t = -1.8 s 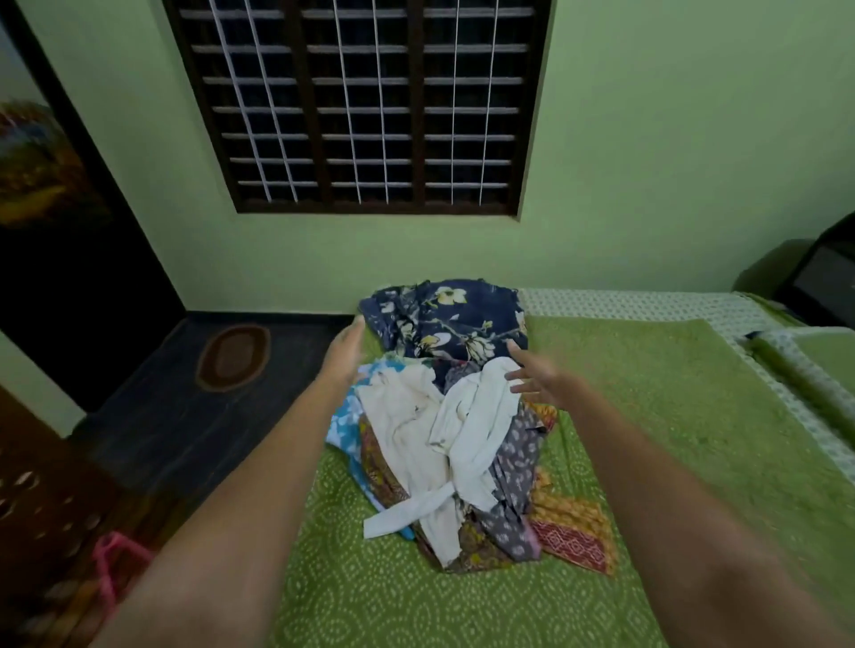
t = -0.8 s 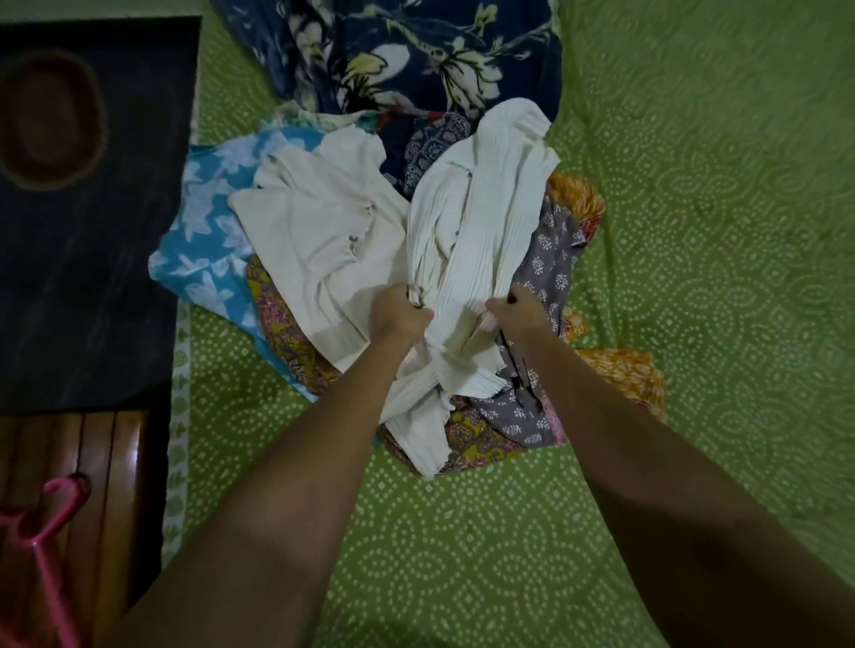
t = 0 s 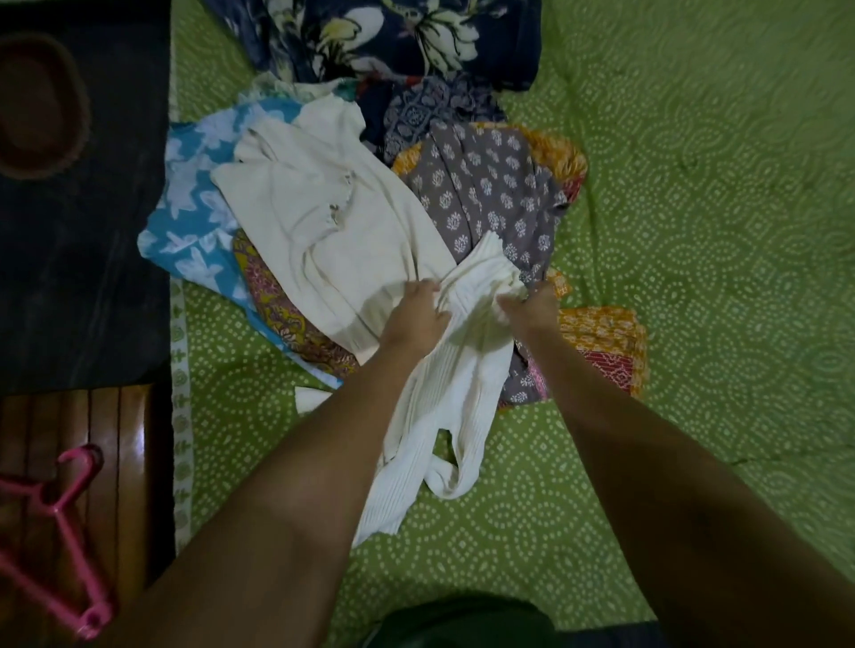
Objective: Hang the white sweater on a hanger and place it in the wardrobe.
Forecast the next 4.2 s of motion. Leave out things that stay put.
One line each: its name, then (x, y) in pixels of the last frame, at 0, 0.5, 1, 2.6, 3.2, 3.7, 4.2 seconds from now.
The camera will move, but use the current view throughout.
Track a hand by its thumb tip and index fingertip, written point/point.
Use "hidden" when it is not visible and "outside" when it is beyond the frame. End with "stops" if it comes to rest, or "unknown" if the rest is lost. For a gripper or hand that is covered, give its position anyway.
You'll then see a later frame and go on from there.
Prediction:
white ribbed sweater: (452, 367) (436, 365) (401, 415) (417, 388) stops
pink plastic hanger: (47, 534) (47, 534) (47, 534) (47, 534) (47, 534) (48, 525) (62, 515)
left hand: (450, 309)/(439, 290) (361, 305)/(368, 316) (250, 504)/(218, 538) outside outside unknown
right hand: (503, 296)/(524, 290) (563, 330)/(558, 327) (545, 448)/(524, 432) (442, 482)/(511, 341) (76, 522)/(114, 499) (62, 458)/(98, 446) (65, 466)/(81, 475)

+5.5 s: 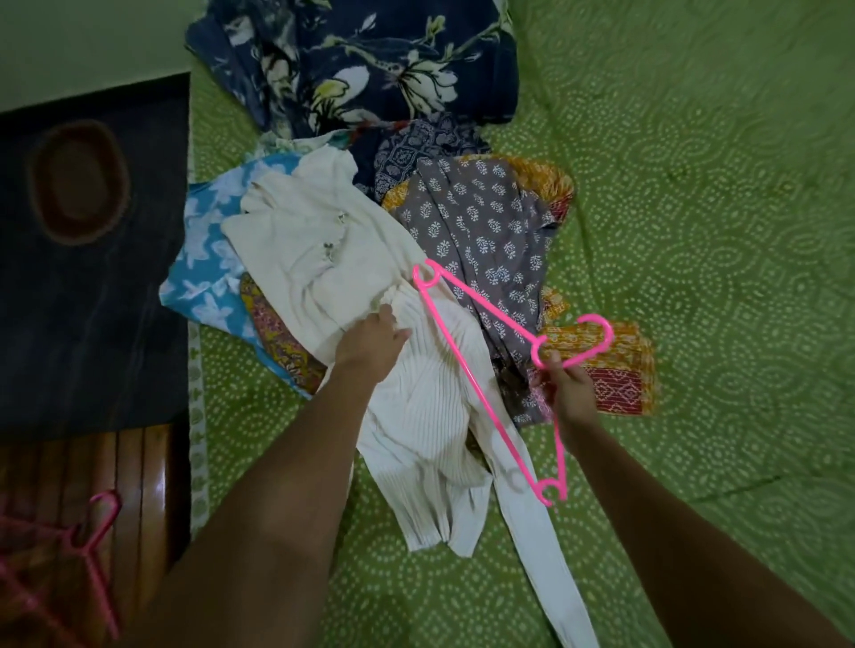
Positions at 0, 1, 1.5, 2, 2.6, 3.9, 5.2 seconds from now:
white ribbed sweater: (425, 408) (403, 412) (409, 423) (413, 446) (375, 540) outside (414, 573)
pink plastic hanger: (508, 374) (495, 384) (476, 389) (467, 385) (482, 625) hidden hidden
left hand: (407, 327)/(387, 313) (314, 348)/(303, 343) (307, 396)/(286, 356) (342, 420)/(317, 343) (308, 637)/(332, 417) unknown
right hand: (551, 356)/(533, 369) (539, 357)/(523, 377) (525, 356)/(517, 380) (470, 333)/(484, 355) (411, 529)/(447, 548) unknown

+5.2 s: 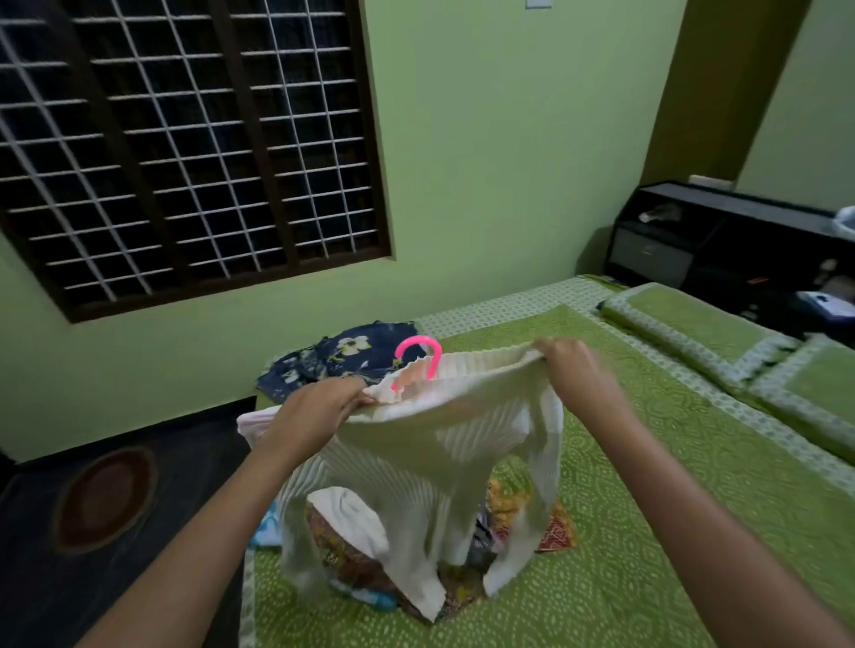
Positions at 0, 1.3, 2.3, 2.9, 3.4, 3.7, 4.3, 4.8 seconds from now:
white ribbed sweater: (434, 454) outside outside hidden hidden hidden hidden hidden
pink plastic hanger: (421, 381) outside outside hidden hidden hidden hidden hidden
left hand: (364, 391)/(348, 404) outside outside unknown
right hand: (554, 354)/(531, 347) outside unknown

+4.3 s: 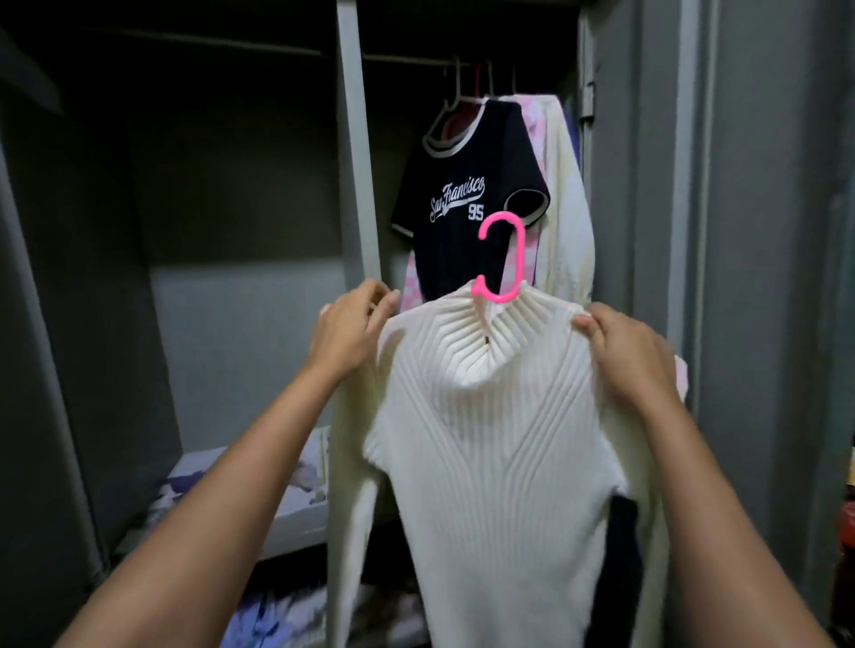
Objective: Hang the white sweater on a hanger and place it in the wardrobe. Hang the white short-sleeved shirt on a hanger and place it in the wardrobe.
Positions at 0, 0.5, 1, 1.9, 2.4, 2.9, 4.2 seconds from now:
white ribbed sweater: (494, 461) (503, 296) (434, 223) (449, 227) (444, 224) (441, 217) (429, 292)
pink plastic hanger: (497, 291) (506, 116) (443, 75) (420, 119) (420, 119) (420, 119) hidden
left hand: (392, 288)/(385, 298) (393, 204)/(377, 168) (409, 169)/(373, 120) (394, 223)/(360, 176) (387, 267)/(367, 221) (390, 267)/(366, 222) outside
right hand: (586, 310)/(589, 326) (594, 130)/(597, 139) (485, 100)/(481, 100) (475, 173)/(510, 160) (445, 299)/(449, 313) (435, 337)/(437, 346) unknown

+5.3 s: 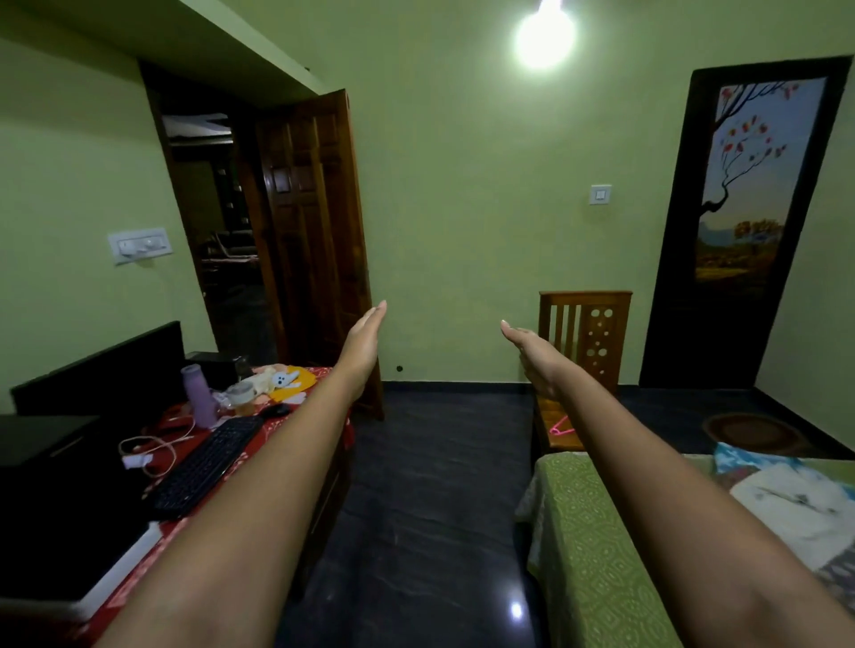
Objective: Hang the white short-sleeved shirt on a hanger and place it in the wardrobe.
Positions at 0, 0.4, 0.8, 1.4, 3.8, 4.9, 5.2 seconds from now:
white short-sleeved shirt: (802, 514) (802, 514) (802, 514) (802, 514) (667, 530) (692, 467) (688, 437)
left hand: (384, 302)/(376, 305) (413, 254)/(407, 258) (463, 240)/(458, 244) (598, 232)/(609, 235) (690, 482)/(692, 485) (677, 393)/(686, 401) (650, 369)/(658, 379)
right hand: (497, 323)/(510, 330) (491, 267)/(499, 276) (523, 249)/(534, 256) (663, 258)/(690, 272) (744, 535)/(743, 543) (758, 435)/(765, 438) (709, 419)/(706, 424)

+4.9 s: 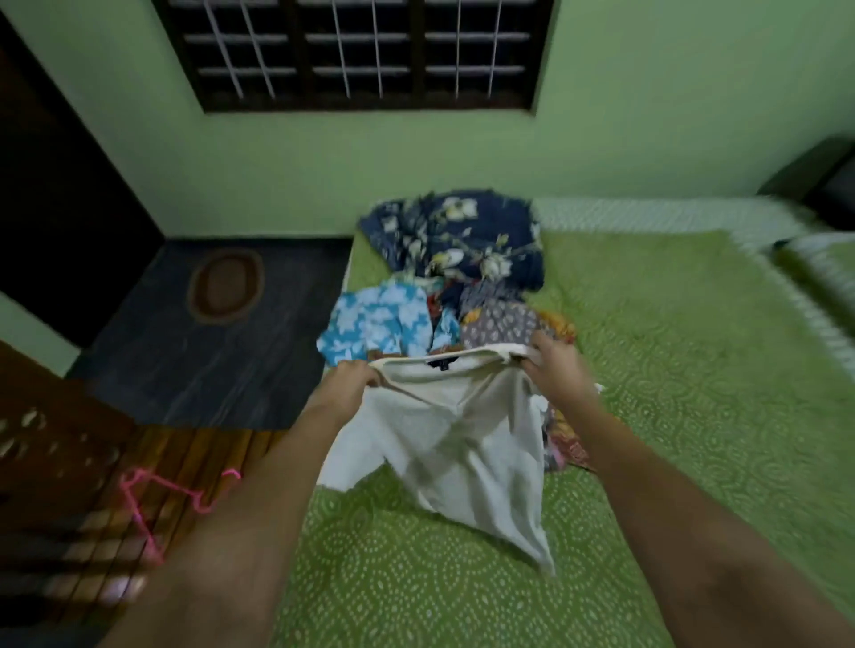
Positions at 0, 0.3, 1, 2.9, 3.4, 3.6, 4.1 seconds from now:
white short-sleeved shirt: (461, 441) (466, 425) (462, 486) (442, 473) (442, 473) (450, 488) (451, 483)
pink plastic hanger: (167, 505) (167, 505) (167, 505) (220, 483) (469, 419) (509, 420) (485, 415)
left hand: (361, 394)/(379, 390) (345, 437)/(377, 434) (344, 355)/(368, 350) (209, 515)/(198, 511) (432, 415)/(428, 406) (431, 405)/(425, 398) (404, 393)/(404, 376)
right hand: (524, 357)/(530, 353) (574, 428)/(580, 439) (555, 342)/(564, 343) (231, 454)/(225, 466) (495, 417)/(492, 421) (534, 417)/(527, 421) (504, 410)/(503, 413)

